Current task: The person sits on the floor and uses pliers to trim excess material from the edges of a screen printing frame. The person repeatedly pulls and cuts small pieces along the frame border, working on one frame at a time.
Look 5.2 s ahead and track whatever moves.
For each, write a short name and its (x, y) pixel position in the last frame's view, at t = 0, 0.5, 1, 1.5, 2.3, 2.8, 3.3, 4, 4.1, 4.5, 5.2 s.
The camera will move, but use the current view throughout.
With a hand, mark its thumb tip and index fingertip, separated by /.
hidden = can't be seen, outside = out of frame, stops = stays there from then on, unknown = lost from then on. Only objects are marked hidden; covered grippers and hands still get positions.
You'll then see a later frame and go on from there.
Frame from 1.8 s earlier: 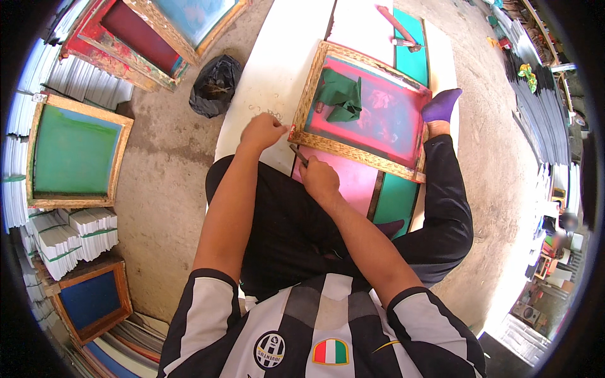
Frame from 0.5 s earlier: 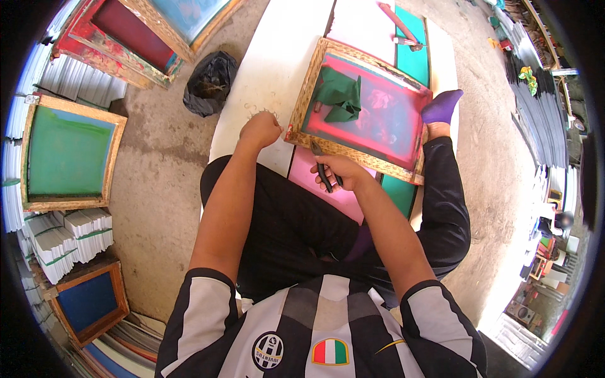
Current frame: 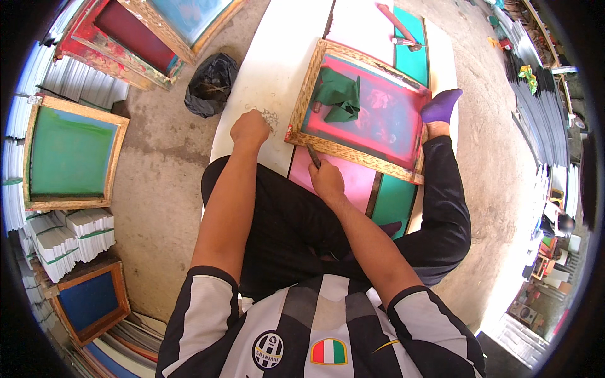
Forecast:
black-handled pliers: (314, 157) (302, 156) (329, 156) (331, 156) (334, 159) (334, 160) (317, 153) (294, 156) (294, 156) (331, 155) (332, 150)
left hand: (259, 126)/(256, 123) (297, 135)/(291, 141) (290, 129)/(282, 131) (287, 128)/(280, 129) (285, 130)/(280, 129) (280, 130)/(273, 127) (264, 126)/(260, 123) (288, 135)/(283, 141) (288, 135)/(283, 140) (283, 131)/(280, 130) (275, 130)/(275, 129)
right hand: (311, 164)/(318, 168) (297, 164)/(299, 161) (323, 162)/(329, 166) (324, 160)/(331, 160) (325, 151)/(331, 165) (326, 163)/(332, 165) (316, 165)/(324, 164) (293, 168)/(299, 161) (291, 169)/(297, 163) (324, 158)/(331, 157) (336, 153)/(343, 161)

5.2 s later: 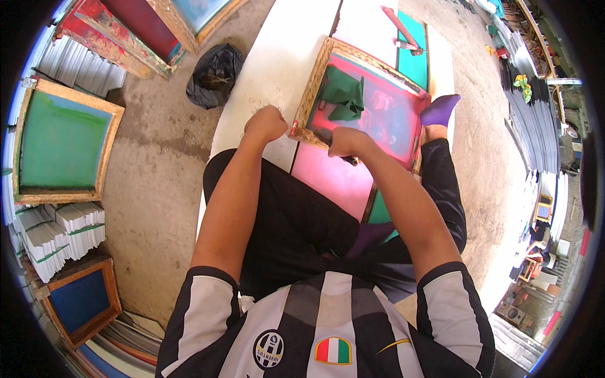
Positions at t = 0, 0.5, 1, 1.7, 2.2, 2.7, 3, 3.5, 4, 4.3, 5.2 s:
black-handled pliers: (335, 147) (320, 160) (316, 158) (299, 153) (298, 160) (318, 158) (324, 160) (310, 147) (300, 150) (313, 160) (311, 150)
left hand: (278, 125)/(277, 124) (278, 127)/(274, 126) (281, 129)/(275, 128) (276, 121)/(269, 123) (284, 129)/(275, 133) (273, 117)/(262, 120) (276, 118)/(262, 116) (274, 113)/(261, 112) (296, 129)/(288, 135) (283, 121)/(276, 123) (263, 120)/(257, 117)
right hand: (338, 151)/(345, 159) (315, 154)/(313, 162) (316, 144)/(305, 157) (295, 160)/(303, 154) (294, 156)/(293, 162) (315, 145)/(307, 157) (315, 149)/(314, 162) (306, 156)/(314, 156) (296, 159)/(296, 158) (308, 153)/(304, 159) (307, 156)/(313, 155)

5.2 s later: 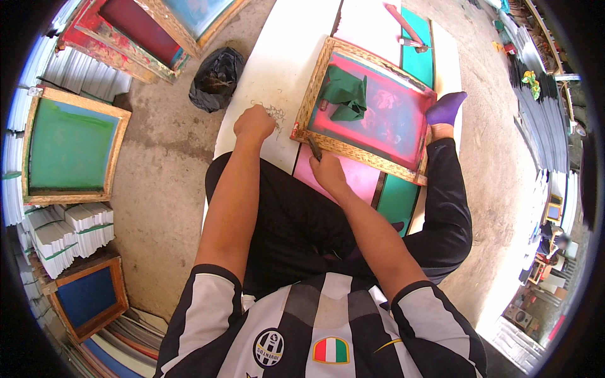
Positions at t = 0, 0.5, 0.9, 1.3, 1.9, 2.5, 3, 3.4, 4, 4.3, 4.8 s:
black-handled pliers: (315, 150) (300, 155) (314, 162) (322, 163) (313, 153) (308, 155) (290, 148) (285, 151) (308, 161) (313, 163) (307, 161)
left hand: (265, 122)/(260, 119) (295, 132)/(285, 140) (288, 126)/(282, 131) (289, 124)/(281, 129) (273, 124)/(267, 122) (283, 120)/(273, 123) (286, 132)/(280, 137) (277, 131)/(271, 134) (274, 118)/(262, 119) (275, 118)/(266, 120) (281, 115)/(271, 119)
right hand: (310, 157)/(317, 156) (296, 162)/(301, 163) (307, 160)/(306, 167) (314, 156)/(312, 163) (311, 161)/(315, 165) (306, 162)/(313, 164) (286, 158)/(296, 159) (277, 157)/(284, 165) (302, 156)/(301, 157) (304, 152)/(302, 161) (300, 155)/(295, 158)

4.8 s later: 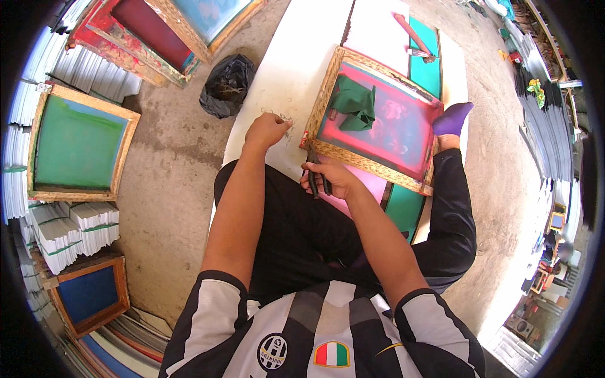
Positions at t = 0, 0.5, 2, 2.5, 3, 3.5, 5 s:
black-handled pliers: (314, 170) (325, 173) (314, 173) (313, 161) (295, 169) (310, 172) (296, 165)
left hand: (289, 124)/(279, 127) (297, 140)/(293, 144) (302, 154)/(309, 148) (292, 154)/(293, 151) (294, 146)/(292, 152) (287, 133)/(283, 137) (296, 144)/(291, 152)
right hand: (308, 163)/(302, 167) (321, 175)/(314, 175) (309, 164)/(301, 171) (306, 168)/(311, 176) (289, 178)/(294, 182) (311, 166)/(300, 171) (291, 173)/(297, 179)

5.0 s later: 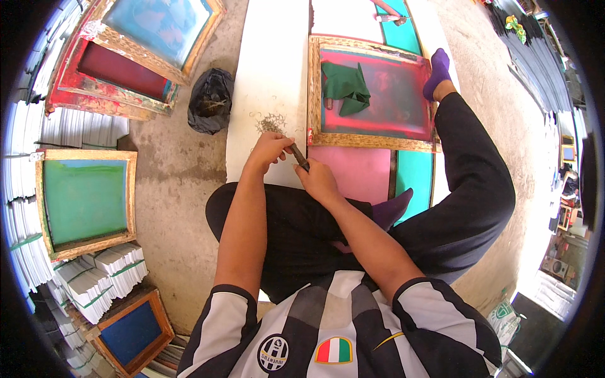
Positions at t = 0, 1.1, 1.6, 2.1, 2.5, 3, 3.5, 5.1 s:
black-handled pliers: (300, 158) (309, 156) (303, 161) (315, 163) (314, 162) (310, 154) (317, 159) (343, 131)
left hand: (293, 138)/(291, 147) (285, 129)/(280, 134) (294, 137)/(293, 143) (279, 129)/(277, 136) (277, 129)/(273, 134) (294, 132)/(291, 137) (295, 135)/(292, 137) (299, 135)/(298, 136)
right hand: (296, 167)/(304, 171) (306, 163)/(314, 164) (298, 167)/(298, 170) (313, 158)/(303, 160) (312, 156)/(303, 162) (304, 160)/(311, 164) (314, 167)/(318, 169) (337, 134)/(340, 127)

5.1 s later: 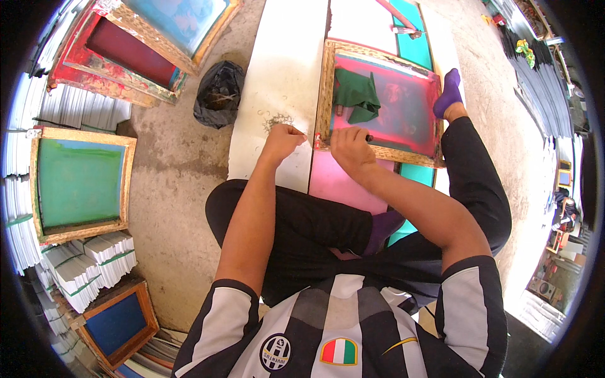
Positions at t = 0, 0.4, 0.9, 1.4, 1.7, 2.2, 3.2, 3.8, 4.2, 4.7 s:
black-handled pliers: (350, 138) (341, 146) (327, 166) (325, 165) (326, 163) (322, 154) (340, 169) (344, 164) (346, 163) (330, 162)
left hand: (304, 138)/(303, 139) (293, 134)/(289, 135) (284, 134)/(278, 128) (299, 135)/(292, 132) (300, 135)/(294, 131) (302, 134)/(297, 135) (311, 129)/(306, 135) (310, 130)/(304, 135) (308, 132)/(303, 137) (311, 137)/(305, 139)
right hand: (344, 141)/(347, 134) (351, 152)/(351, 148) (328, 175)/(329, 172) (318, 161)/(315, 165) (318, 158)/(316, 166) (320, 164)/(327, 166) (333, 171)/(334, 173) (341, 167)/(346, 169) (338, 166)/(346, 169) (323, 166)/(327, 175)

